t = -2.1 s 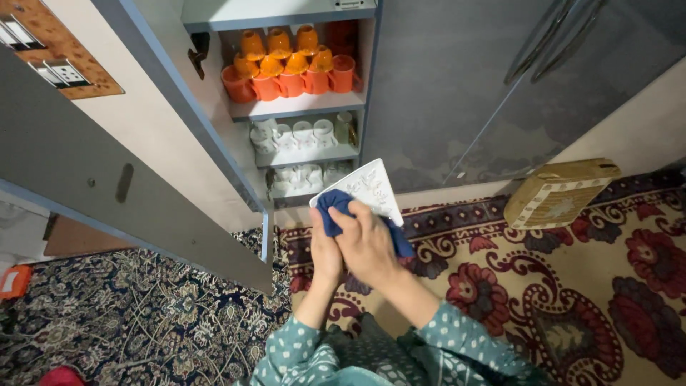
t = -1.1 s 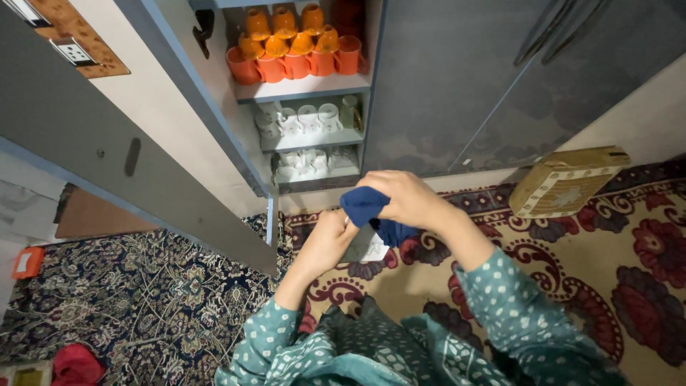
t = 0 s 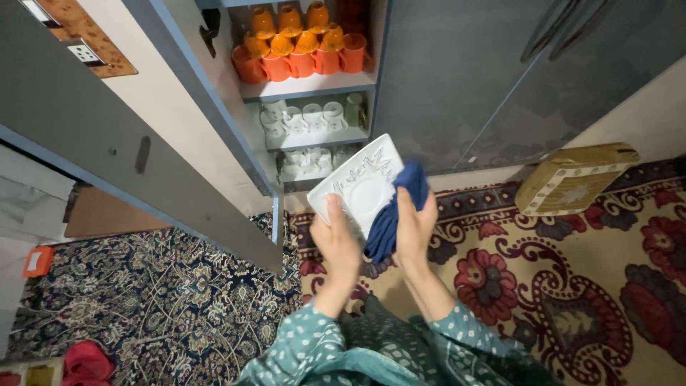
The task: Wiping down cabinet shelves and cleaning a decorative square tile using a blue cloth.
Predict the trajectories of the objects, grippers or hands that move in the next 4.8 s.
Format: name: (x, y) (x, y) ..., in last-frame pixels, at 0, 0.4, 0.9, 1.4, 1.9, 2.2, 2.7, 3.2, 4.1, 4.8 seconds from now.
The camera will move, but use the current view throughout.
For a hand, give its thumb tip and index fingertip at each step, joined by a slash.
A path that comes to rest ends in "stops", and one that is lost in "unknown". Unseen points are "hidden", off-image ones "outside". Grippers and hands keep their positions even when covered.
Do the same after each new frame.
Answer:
white square decorative plate: (363, 194) (383, 210) (359, 208) (351, 198) (348, 195) (339, 198) (313, 186) (304, 188) (334, 210) (315, 195)
blue cloth: (394, 210) (425, 203) (396, 174) (354, 191) (339, 205) (349, 172) (314, 183) (319, 209) (314, 212) (316, 224)
left hand: (331, 201)/(353, 211) (336, 227)/(353, 203) (318, 202)/(352, 187) (302, 201)/(337, 191) (293, 197)/(331, 195) (292, 192)/(327, 180) (260, 187)/(299, 177) (243, 190)/(281, 188) (279, 211)/(306, 205) (272, 194)/(294, 204)
right hand: (403, 190)/(406, 178) (423, 191)/(429, 174) (407, 178)/(413, 164) (349, 199)/(347, 182) (334, 209)/(333, 195) (345, 181)/(348, 169) (311, 195)/(306, 175) (292, 228)/(284, 203) (307, 224)/(309, 212) (321, 238)/(319, 228)

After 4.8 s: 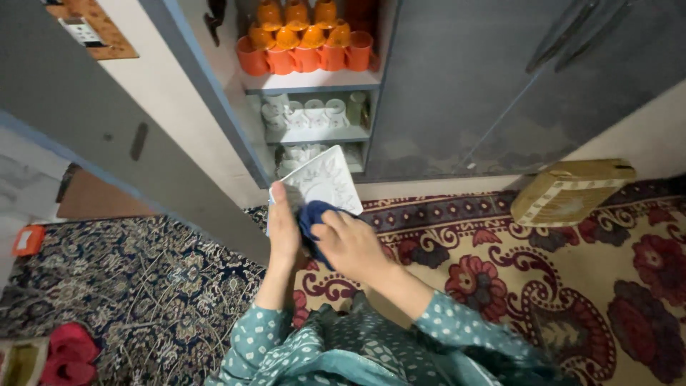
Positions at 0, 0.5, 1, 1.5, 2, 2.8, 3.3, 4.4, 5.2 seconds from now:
white square decorative plate: (318, 193) (347, 234) (351, 201) (364, 191) (355, 226) (345, 203) (332, 215) (353, 210) (311, 193)
blue cloth: (317, 223) (351, 206) (383, 224) (379, 231) (420, 221) (328, 187) (342, 177) (320, 194) (293, 197)
left hand: (275, 189)/(297, 201) (342, 206)/(342, 220) (328, 190)/(340, 200) (334, 211)/(341, 201) (313, 208)/(345, 201) (285, 194)/(326, 190) (274, 205)/(324, 191) (280, 193)/(324, 187) (243, 203)/(286, 189)
right hand: (321, 238)/(320, 227) (347, 221)/(336, 179) (377, 202)/(375, 197) (386, 209)/(381, 209) (422, 199)/(420, 197) (331, 224)/(321, 194) (326, 223)/(325, 190) (308, 240)/(301, 204) (289, 227)/(285, 190)

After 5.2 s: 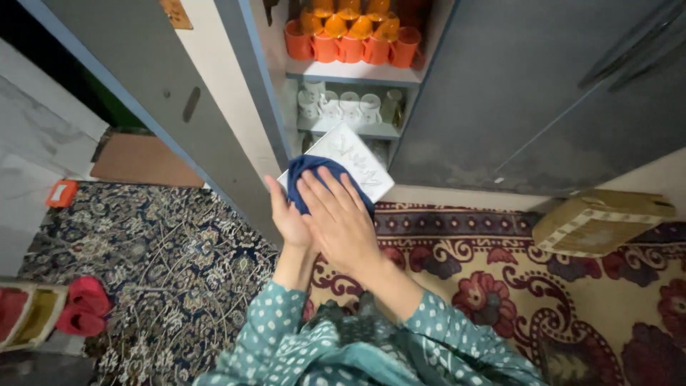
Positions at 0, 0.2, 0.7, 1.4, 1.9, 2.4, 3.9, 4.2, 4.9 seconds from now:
white square decorative plate: (337, 179) (327, 190) (321, 181) (330, 185) (345, 191) (370, 188) (358, 191) (365, 198) (358, 183)
blue cloth: (319, 180) (340, 143) (313, 212) (351, 198) (384, 244) (355, 197) (381, 217) (388, 206) (367, 223)
left hand: (269, 181)/(313, 172) (265, 184)/(313, 159) (254, 174)/(300, 169) (266, 164)/(317, 156) (312, 184)/(324, 176) (342, 199)/(347, 195) (327, 211)/(351, 212) (342, 212)/(362, 212) (323, 187)/(343, 193)
right hand: (312, 210)/(313, 173) (322, 186)/(326, 151) (314, 249)/(299, 219) (346, 223)/(332, 207) (374, 200)/(378, 186) (342, 221)/(349, 188) (383, 210)/(393, 198) (386, 195)/(391, 184) (367, 220)/(371, 211)

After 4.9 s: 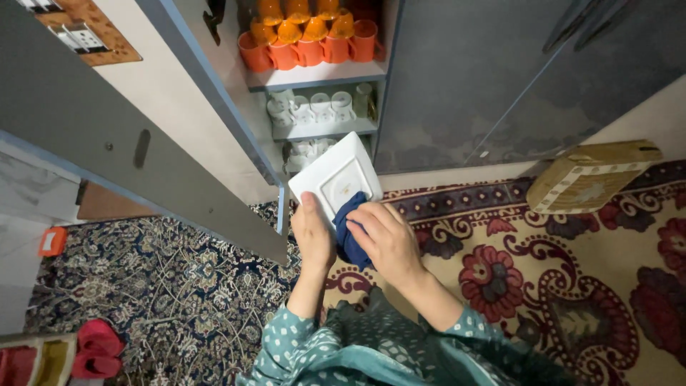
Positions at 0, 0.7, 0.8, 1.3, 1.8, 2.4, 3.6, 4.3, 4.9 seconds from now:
white square decorative plate: (339, 187) (362, 194) (358, 192) (347, 191) (307, 176) (316, 205) (353, 227) (341, 208) (325, 228)
blue cloth: (352, 227) (330, 187) (327, 188) (323, 185) (299, 192) (332, 188) (404, 224) (379, 240) (336, 276)
left hand: (303, 197)/(327, 199) (305, 203)/(333, 187) (304, 202)/(331, 186) (308, 208)/(339, 188) (265, 200)/(295, 175) (295, 211)/(314, 212) (312, 229)/(336, 224) (297, 244)/(324, 223) (278, 212)/(319, 182)
right hand: (352, 224)/(354, 214) (325, 214)/(324, 189) (322, 212)/(325, 186) (330, 217)/(327, 188) (299, 222)/(296, 195) (306, 168)/(310, 155) (367, 190)/(365, 178) (397, 197)/(398, 185) (335, 280)/(345, 255)

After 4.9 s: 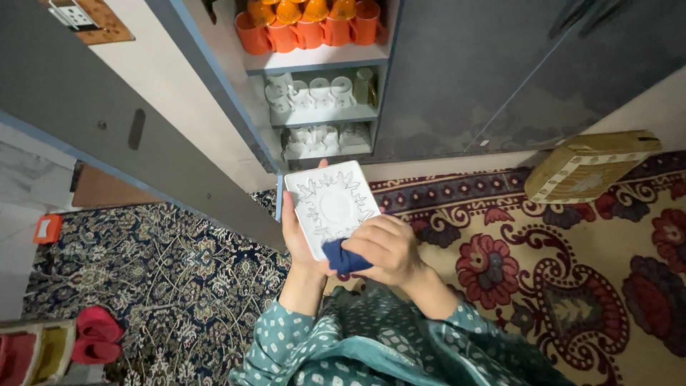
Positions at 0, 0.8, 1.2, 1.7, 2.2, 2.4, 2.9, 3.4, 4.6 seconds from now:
white square decorative plate: (333, 208) (346, 224) (354, 222) (359, 219) (355, 206) (346, 187) (366, 200) (348, 208) (358, 195)
blue cloth: (345, 255) (358, 195) (401, 228) (393, 231) (387, 237) (383, 223) (394, 235) (401, 200) (342, 204)
left hand: (285, 191)/(326, 162) (310, 204)/(343, 189) (313, 200)/(339, 182) (336, 197)/(351, 193) (331, 188)/(339, 198) (308, 180)/(322, 182) (311, 205)/(336, 178) (310, 190)/(345, 181) (300, 183)/(330, 171)
right hand: (344, 259)/(354, 234) (340, 218)/(348, 176) (331, 217)/(333, 179) (376, 212)/(389, 195) (391, 199)/(385, 203) (394, 196)/(385, 190) (396, 194)/(385, 189) (411, 156)/(402, 150) (328, 218)/(321, 183)

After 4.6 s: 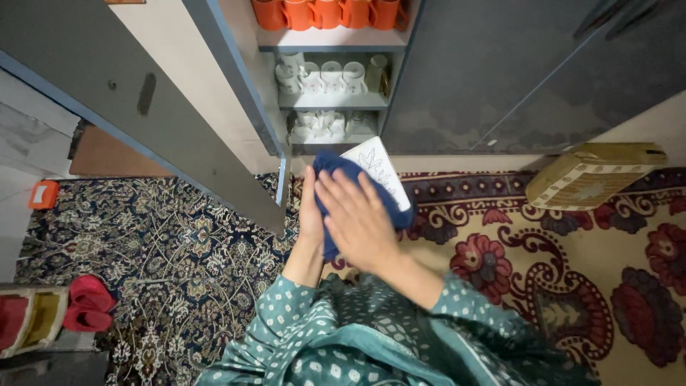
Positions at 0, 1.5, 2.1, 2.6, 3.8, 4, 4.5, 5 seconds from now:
white square decorative plate: (364, 188) (372, 187) (380, 194) (342, 187) (325, 197) (331, 190) (350, 206) (306, 186)
blue cloth: (348, 195) (396, 191) (412, 206) (387, 181) (338, 193) (322, 224) (324, 214) (339, 186)
left hand: (307, 171)/(338, 161) (350, 195)/(367, 167) (356, 205)/(355, 172) (297, 178)/(327, 165) (298, 189)/(326, 179) (299, 189)/(326, 185) (295, 194)/(327, 181) (254, 187)/(294, 166)
right hand: (333, 208)/(329, 172) (415, 158)/(403, 156) (402, 182)/(411, 175) (392, 155)/(410, 157) (327, 200)/(338, 158) (313, 234)/(322, 189) (314, 229)/(307, 184) (330, 206)/(337, 163)

